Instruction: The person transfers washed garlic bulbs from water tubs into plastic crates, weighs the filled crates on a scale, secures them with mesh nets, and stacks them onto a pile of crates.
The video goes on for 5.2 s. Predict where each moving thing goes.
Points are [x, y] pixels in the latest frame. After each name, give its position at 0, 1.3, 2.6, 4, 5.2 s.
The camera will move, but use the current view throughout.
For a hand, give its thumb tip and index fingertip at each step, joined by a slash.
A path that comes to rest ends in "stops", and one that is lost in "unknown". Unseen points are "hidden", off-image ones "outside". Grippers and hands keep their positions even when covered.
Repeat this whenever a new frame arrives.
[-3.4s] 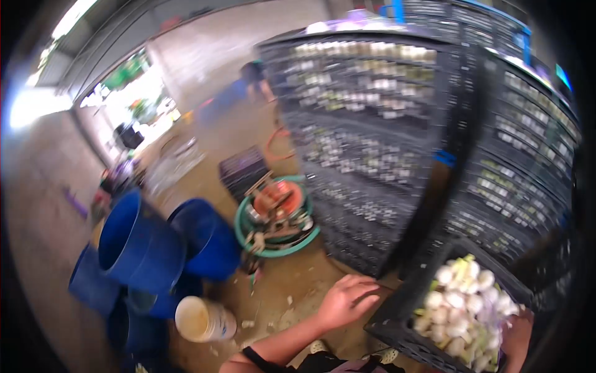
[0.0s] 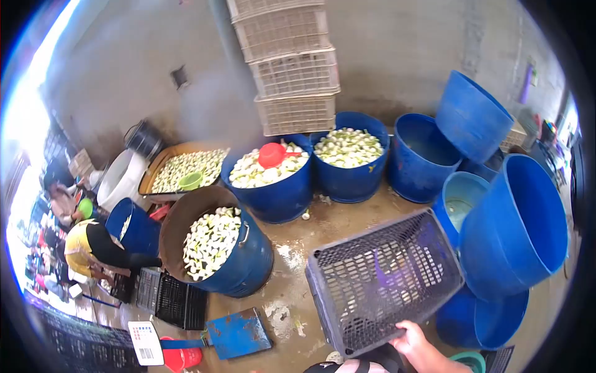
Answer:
black perforated plastic crate: [384, 283] [332, 222] stops
single white garlic bulb: hidden hidden [294, 221] [283, 187] [330, 154]
left hand: outside/[262, 372] [244, 214]/[244, 224] [246, 209]/[244, 223] [248, 214]/[242, 219] [138, 137]/[133, 139]
right hand: [399, 322]/[391, 317] [260, 212]/[253, 205] [294, 216]/[291, 222] [286, 186]/[285, 189] [335, 148]/[332, 155]

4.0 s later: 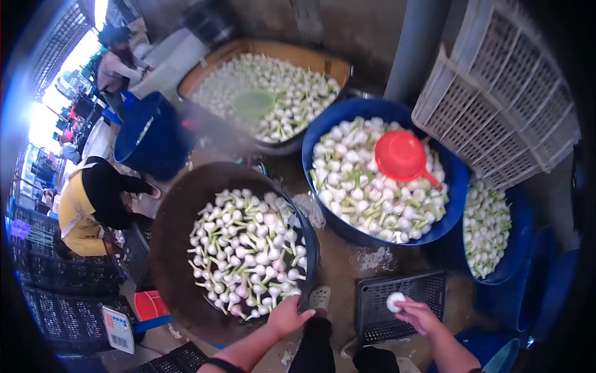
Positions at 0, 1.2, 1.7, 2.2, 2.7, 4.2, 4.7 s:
red plastic colander scoop: [401, 156] [401, 156] [401, 156] [401, 156] [401, 156] [226, 200] [237, 211]
single white garlic bulb: [396, 301] [481, 368] [470, 362] [460, 356] [526, 271] hidden hidden
right hand: [403, 311]/[395, 305] [490, 369]/[481, 364] unknown

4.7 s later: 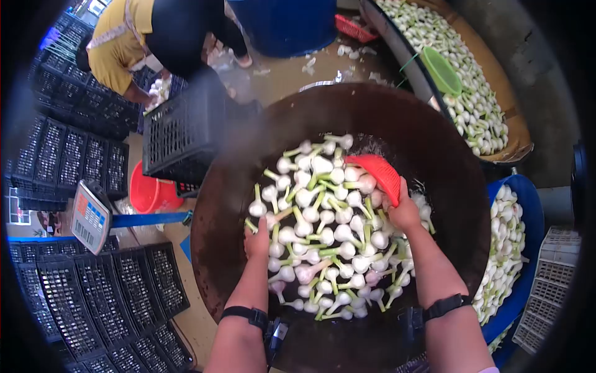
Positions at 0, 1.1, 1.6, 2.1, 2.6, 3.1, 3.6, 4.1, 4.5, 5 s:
black perforated plastic crate: [403, 370] [403, 370] [403, 370] [403, 370] [403, 370] [392, 356] [396, 352] [398, 332] stops
red plastic colander scoop: [377, 177] [360, 299] outside hidden outside outside [432, 365] outside [485, 362] [470, 355]
scoopful of garlic bulbs: hidden [352, 273] [420, 353] outside outside [408, 353] [406, 348] [407, 326] stops
left hand: [263, 217]/[251, 221] [312, 244]/[296, 232] unknown
right hand: [390, 203]/[402, 176] [379, 314]/[375, 298] unknown

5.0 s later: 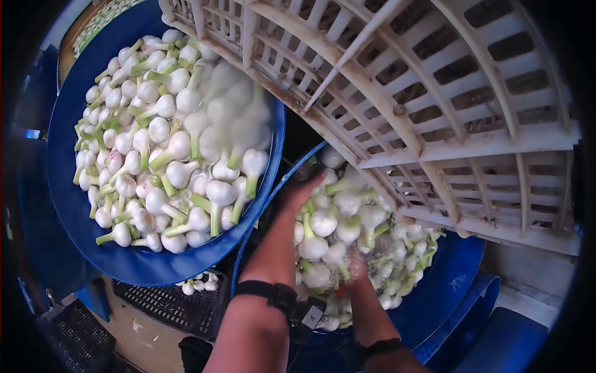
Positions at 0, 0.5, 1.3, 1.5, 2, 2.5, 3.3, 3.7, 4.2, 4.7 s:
red plastic colander scoop: [345, 284] [363, 303] [402, 342] [379, 363] [216, 327] [243, 317] [224, 314] [65, 208] [201, 120] [238, 162]
scoopful of garlic bulbs: [335, 233] [379, 278] [424, 347] outside [152, 295] hidden hidden hidden hidden hidden
left hand: [332, 172]/[301, 158] [361, 257]/[340, 227] [387, 362]/[378, 321] outside [131, 282]/[110, 261] [158, 264]/[149, 253] [151, 254]/[138, 241] [71, 267]/[68, 259] [106, 75]/[104, 80] [142, 77]/[148, 94]
right hand: [345, 249]/[339, 247] [371, 300]/[362, 290] [387, 368]/[387, 352] outside [206, 350]/[233, 353] [231, 343]/[244, 339] [223, 335]/[232, 326] [66, 286]/[41, 251] [193, 161]/[246, 107] [227, 144]/[223, 148]

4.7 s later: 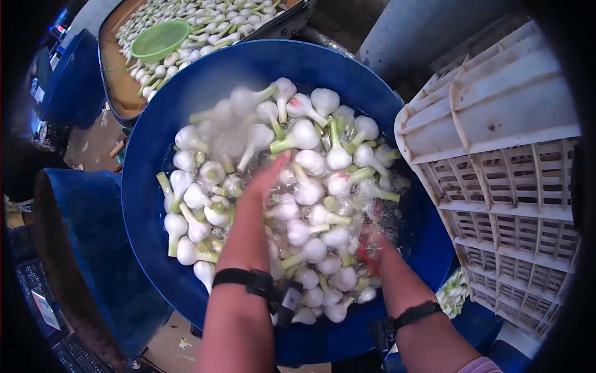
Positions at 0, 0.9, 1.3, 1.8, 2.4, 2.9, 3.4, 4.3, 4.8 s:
red plastic colander scoop: [368, 244] [362, 234] [385, 322] [426, 295] [367, 198] [346, 199] [318, 186] [364, 330] [303, 337]
scoopful of garlic bulbs: [319, 200] [312, 282] outside hidden hidden hidden hidden hidden hidden
scoopful of garlic bulbs: hidden hidden hidden hidden hidden [280, 183] [285, 196] outside [228, 339]
left hand: [291, 152]/[280, 161] [236, 261]/[255, 229] outside [285, 362]/[288, 349] [175, 189]/[174, 183] [238, 125]/[204, 126] [236, 167]/[237, 153] outside [199, 332]/[189, 321]
right hand: [358, 225]/[351, 227] [363, 308]/[360, 279] outside [394, 367]/[404, 355] [346, 259]/[383, 225] [320, 193]/[318, 190] [321, 218]/[313, 215] outside [283, 371]/[300, 369]

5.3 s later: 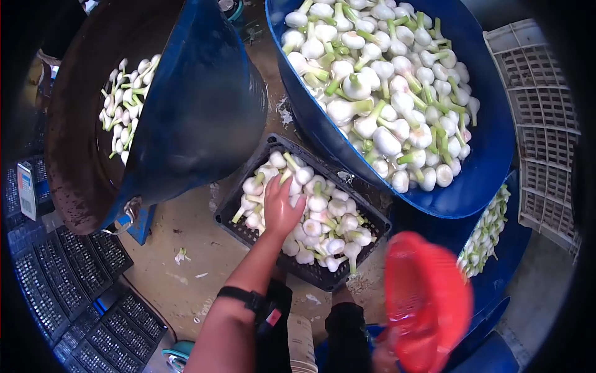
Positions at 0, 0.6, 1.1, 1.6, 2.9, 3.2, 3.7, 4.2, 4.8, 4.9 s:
black perforated plastic crate: [303, 213] [303, 213] [303, 213] [303, 213] [303, 213] [303, 213] [304, 215] [279, 245] [133, 269] [122, 254]
red plastic colander scoop: [426, 300] [460, 123] stops
left hand: [302, 194]/[291, 177] [345, 234]/[345, 223] [338, 237]/[342, 225] [316, 239]/[315, 230] [370, 214]/[365, 214] [350, 218]/[337, 220] [262, 175]/[242, 172] [202, 236]/[201, 238] [105, 298]/[112, 301] [99, 286]/[105, 289]
right hand: [395, 325]/[406, 315] [375, 252]/[378, 240] [363, 220]/[361, 219] [370, 227]/[371, 227] [384, 300]/[389, 302] [384, 311]/[387, 317] [360, 246]/[354, 252] [353, 276]/[347, 283] [114, 236]/[121, 244] [100, 217]/[108, 223]

